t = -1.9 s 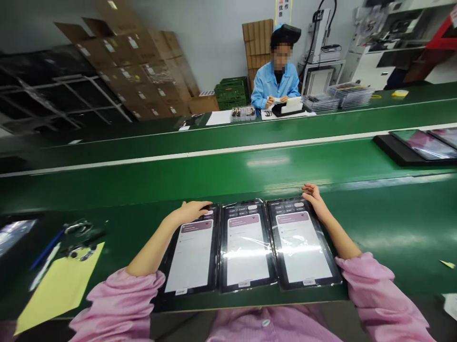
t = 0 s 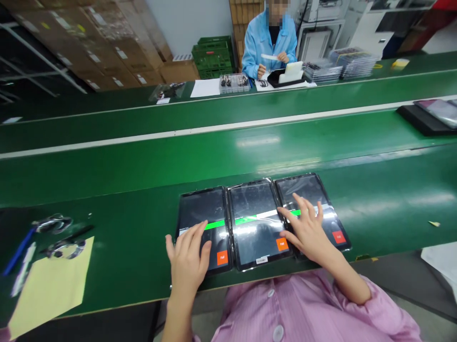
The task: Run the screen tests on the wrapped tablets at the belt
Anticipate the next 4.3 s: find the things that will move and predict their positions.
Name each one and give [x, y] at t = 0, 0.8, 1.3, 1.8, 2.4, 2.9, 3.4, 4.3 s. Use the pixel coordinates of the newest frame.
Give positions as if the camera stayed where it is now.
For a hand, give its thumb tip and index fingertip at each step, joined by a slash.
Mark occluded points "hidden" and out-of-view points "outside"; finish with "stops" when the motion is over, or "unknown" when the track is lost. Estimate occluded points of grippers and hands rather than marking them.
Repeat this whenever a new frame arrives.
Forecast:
left hand: [205, 242]/[207, 221] [222, 192]/[226, 186] [225, 201]/[224, 188] [224, 199]/[225, 187] [263, 199]/[267, 183] [266, 208]/[273, 192] [266, 208]/[274, 190] [179, 267]/[173, 263]
right hand: [281, 226]/[281, 210] [324, 188]/[320, 185] [323, 191]/[323, 191] [323, 191]/[321, 185] [323, 190]/[320, 185] [323, 191]/[319, 185] [323, 190]/[320, 185] [328, 195]/[324, 188]

